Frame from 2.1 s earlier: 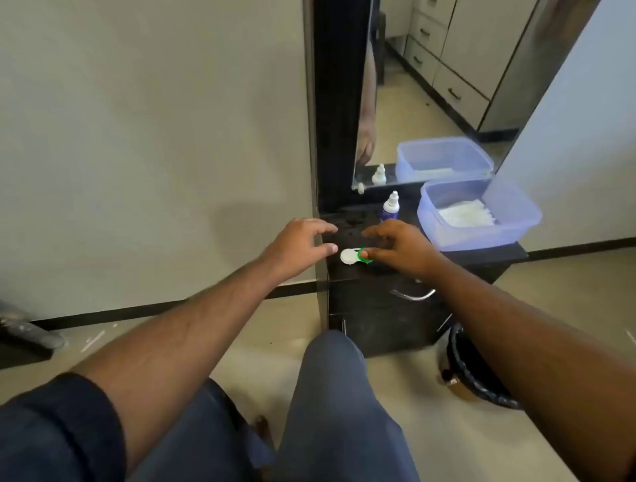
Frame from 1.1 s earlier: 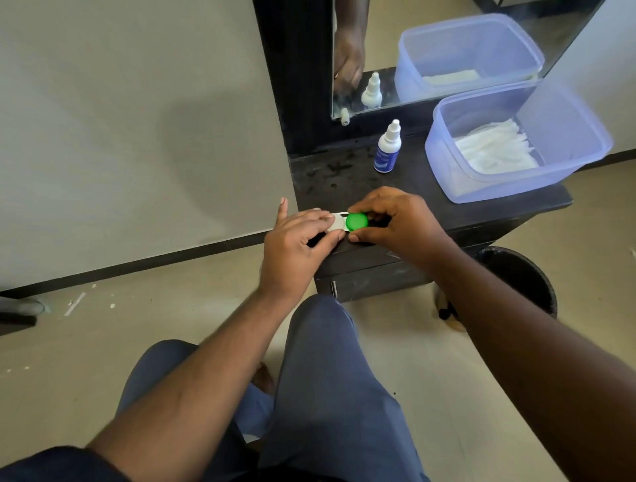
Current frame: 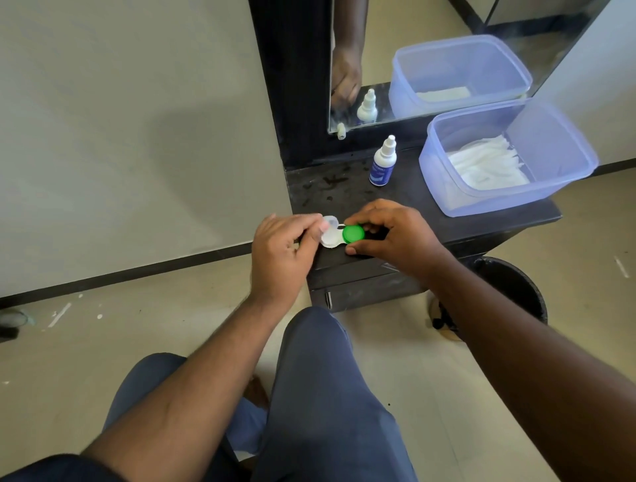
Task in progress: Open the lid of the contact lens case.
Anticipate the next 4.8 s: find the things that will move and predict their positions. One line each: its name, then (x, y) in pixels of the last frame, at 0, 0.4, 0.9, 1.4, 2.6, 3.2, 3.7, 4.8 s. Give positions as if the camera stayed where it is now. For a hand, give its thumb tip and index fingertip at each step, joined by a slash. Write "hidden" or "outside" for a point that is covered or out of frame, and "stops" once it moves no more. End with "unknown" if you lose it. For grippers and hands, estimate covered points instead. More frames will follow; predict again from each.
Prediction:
white contact lens case: (341, 237) (340, 236) (341, 240) (339, 240) (339, 241) (340, 240) (341, 239) (487, 279)
translucent white lid: (329, 224) (323, 206) stops
green lid: (354, 234) (353, 234) (352, 238) (352, 238) (353, 238) (352, 238) (349, 212) (348, 212)
left hand: (324, 223)/(324, 218) (319, 187)/(317, 197) (343, 252)/(332, 222) (344, 254)/(334, 229) (347, 255)/(336, 231) (348, 255)/(335, 232) (344, 249)/(330, 230) (483, 297)/(474, 263)
right hand: (348, 250)/(345, 222) (348, 251)/(345, 221) (348, 258)/(344, 222) (350, 252)/(346, 226) (358, 255)/(342, 229) (353, 256)/(340, 231) (352, 201)/(348, 202) (491, 296)/(501, 265)

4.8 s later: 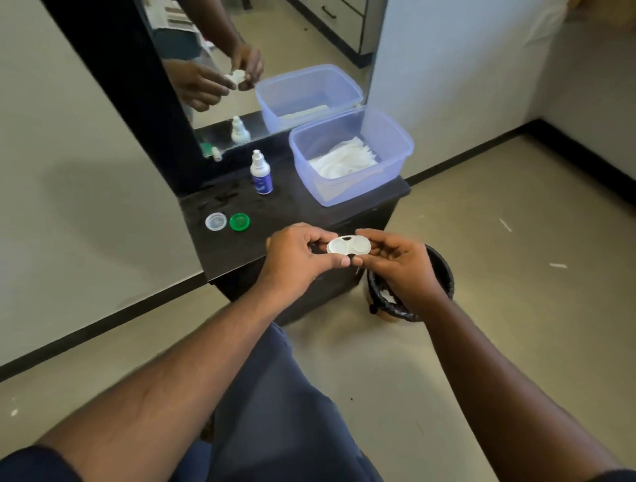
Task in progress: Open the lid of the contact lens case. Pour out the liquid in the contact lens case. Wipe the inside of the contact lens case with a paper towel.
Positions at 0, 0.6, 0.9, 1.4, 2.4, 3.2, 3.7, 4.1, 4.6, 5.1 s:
white contact lens case: (349, 245) (451, 240) (444, 250) (426, 250) (424, 238) (256, 230) (256, 237) (258, 235) (272, 223) (272, 223)
white paper towel: (343, 159) (343, 159) (343, 159) (343, 159) (343, 159) (343, 159) (343, 159) (343, 159) (343, 159) (329, 167)
left hand: (350, 260)/(340, 237) (395, 223)/(406, 196) (393, 223)/(400, 197) (374, 207)/(400, 195) (377, 203)/(403, 191) (237, 261)/(218, 231) (257, 252)/(249, 233) (262, 246)/(245, 224) (274, 235)/(264, 223) (276, 236)/(264, 218)
right hand: (357, 259)/(356, 232) (453, 253)/(459, 241) (443, 258)/(449, 245) (428, 253)/(419, 242) (427, 246)/(429, 230) (262, 239)/(260, 211) (265, 247)/(261, 220) (303, 198)/(297, 188) (343, 171)/(337, 169) (339, 170)/(331, 163)

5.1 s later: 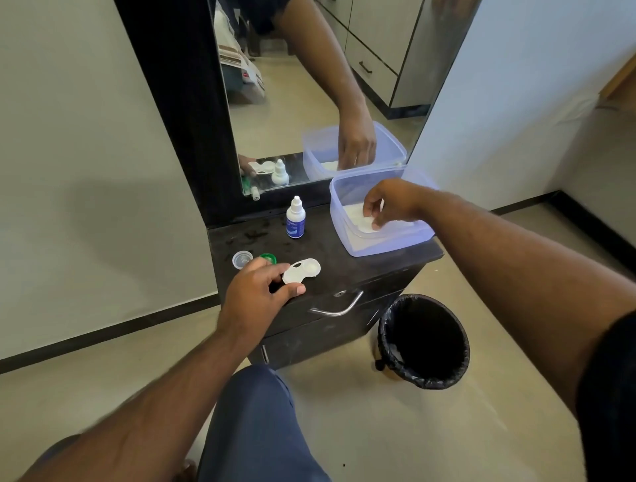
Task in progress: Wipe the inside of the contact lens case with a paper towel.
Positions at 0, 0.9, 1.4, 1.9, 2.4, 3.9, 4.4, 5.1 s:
white contact lens case: (301, 270) (276, 287) (84, 467) outside outside outside outside (109, 480)
white paper towel: (364, 220) (350, 227) (160, 423) (159, 458) (159, 449) (161, 448) outside outside
left hand: (303, 285)/(293, 264) (272, 302)/(264, 276) outside/(69, 468) outside/(135, 481) outside outside outside (107, 481)/outside
right hand: (373, 223)/(366, 215) (355, 209)/(343, 199) (146, 427)/(168, 399) (141, 465)/(151, 444) (138, 461)/(153, 436) (146, 458)/(154, 441) outside outside

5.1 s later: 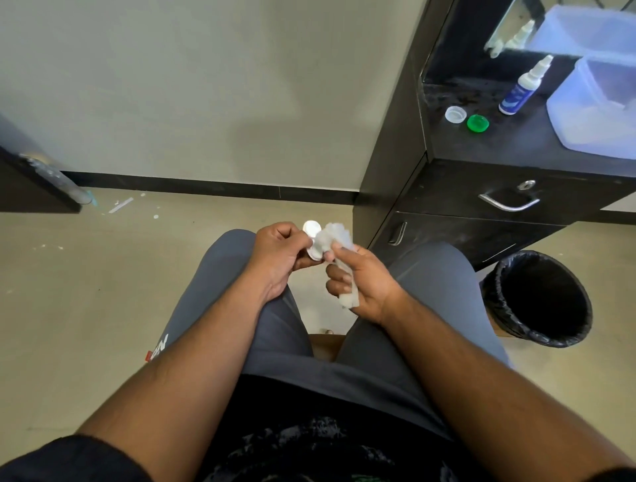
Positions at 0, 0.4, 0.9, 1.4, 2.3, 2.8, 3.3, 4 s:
white contact lens case: (313, 240) (309, 240) (318, 249) (321, 253) (324, 240) (322, 248) (327, 252) (323, 255)
white paper towel: (339, 254) (342, 245) (334, 258) (338, 261) (333, 250) (345, 278) (354, 247) (329, 260)
left hand: (309, 241)/(308, 243) (308, 241)/(301, 245) (315, 253)/(313, 253) (316, 259)/(310, 264) (324, 238)/(321, 241) (324, 248)/(318, 253) (321, 250)/(322, 251) (320, 250)/(323, 254)
right hand: (330, 246)/(321, 246) (345, 240)/(333, 255) (325, 260)/(327, 245) (326, 261)/(331, 262) (335, 245)/(329, 241) (324, 258)/(338, 248) (347, 243)/(349, 240) (326, 255)/(325, 254)

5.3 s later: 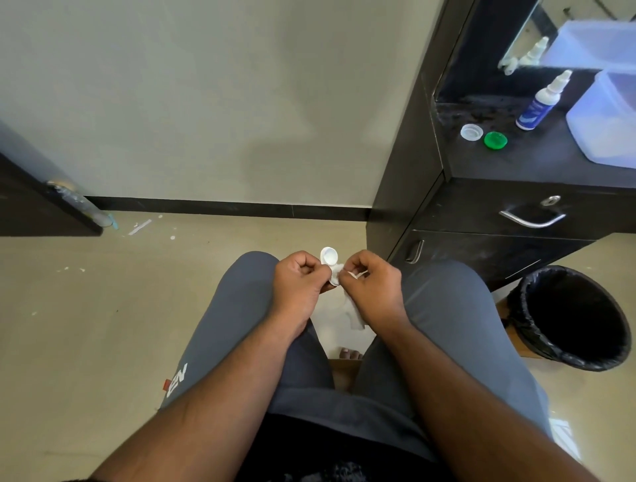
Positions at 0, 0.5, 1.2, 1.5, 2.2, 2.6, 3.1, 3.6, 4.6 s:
white contact lens case: (331, 264) (329, 261) (331, 264) (332, 270) (332, 278) (325, 264) stops
white paper towel: (350, 296) (353, 277) (331, 274) (345, 266) (379, 246) (366, 279) (337, 256) hidden hidden
left hand: (325, 274)/(325, 274) (329, 265)/(322, 268) (327, 265)/(325, 267) (329, 264)/(326, 266) (328, 276)/(319, 277) (319, 264)/(315, 262) (322, 259)/(327, 259) stops
right hand: (342, 273)/(344, 272) (343, 267)/(344, 261) (328, 283)/(322, 276) (354, 263)/(344, 263) (355, 289)/(341, 282) (362, 257)/(350, 253) (344, 254)/(337, 252) (345, 269)/(338, 257) (345, 257)/(338, 254)

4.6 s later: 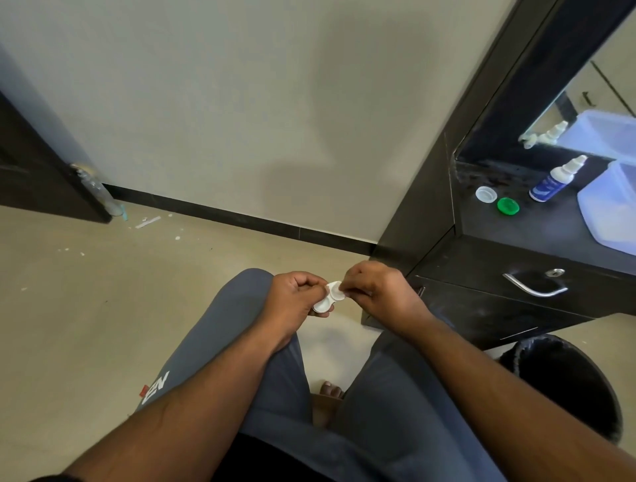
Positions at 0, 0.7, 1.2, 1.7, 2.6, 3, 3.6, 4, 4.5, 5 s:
white contact lens case: (329, 297) (326, 295) (327, 290) (329, 295) (323, 282) (323, 289) (333, 286) (327, 282) (324, 290) (331, 292)
white paper towel: hidden (333, 315) (364, 297) (363, 295) (362, 291) (331, 283) (342, 297) (364, 287) (364, 280) (364, 272)
left hand: (325, 290)/(331, 288) (321, 289)/(325, 289) (319, 284)/(324, 284) (325, 286)/(328, 286) (316, 275)/(320, 272) (317, 280)/(325, 279) (328, 286)/(330, 286) (319, 277)/(322, 276) (318, 279)/(323, 280) (325, 283)/(329, 284)
right hand: (347, 293)/(341, 288) (337, 285)/(339, 297) (355, 282)/(360, 282) (349, 300)/(341, 282) (360, 272)/(357, 261) (335, 283)/(333, 278) (336, 283)/(344, 288) (356, 267)/(358, 266) (337, 298)/(337, 283) (360, 275)/(359, 264)

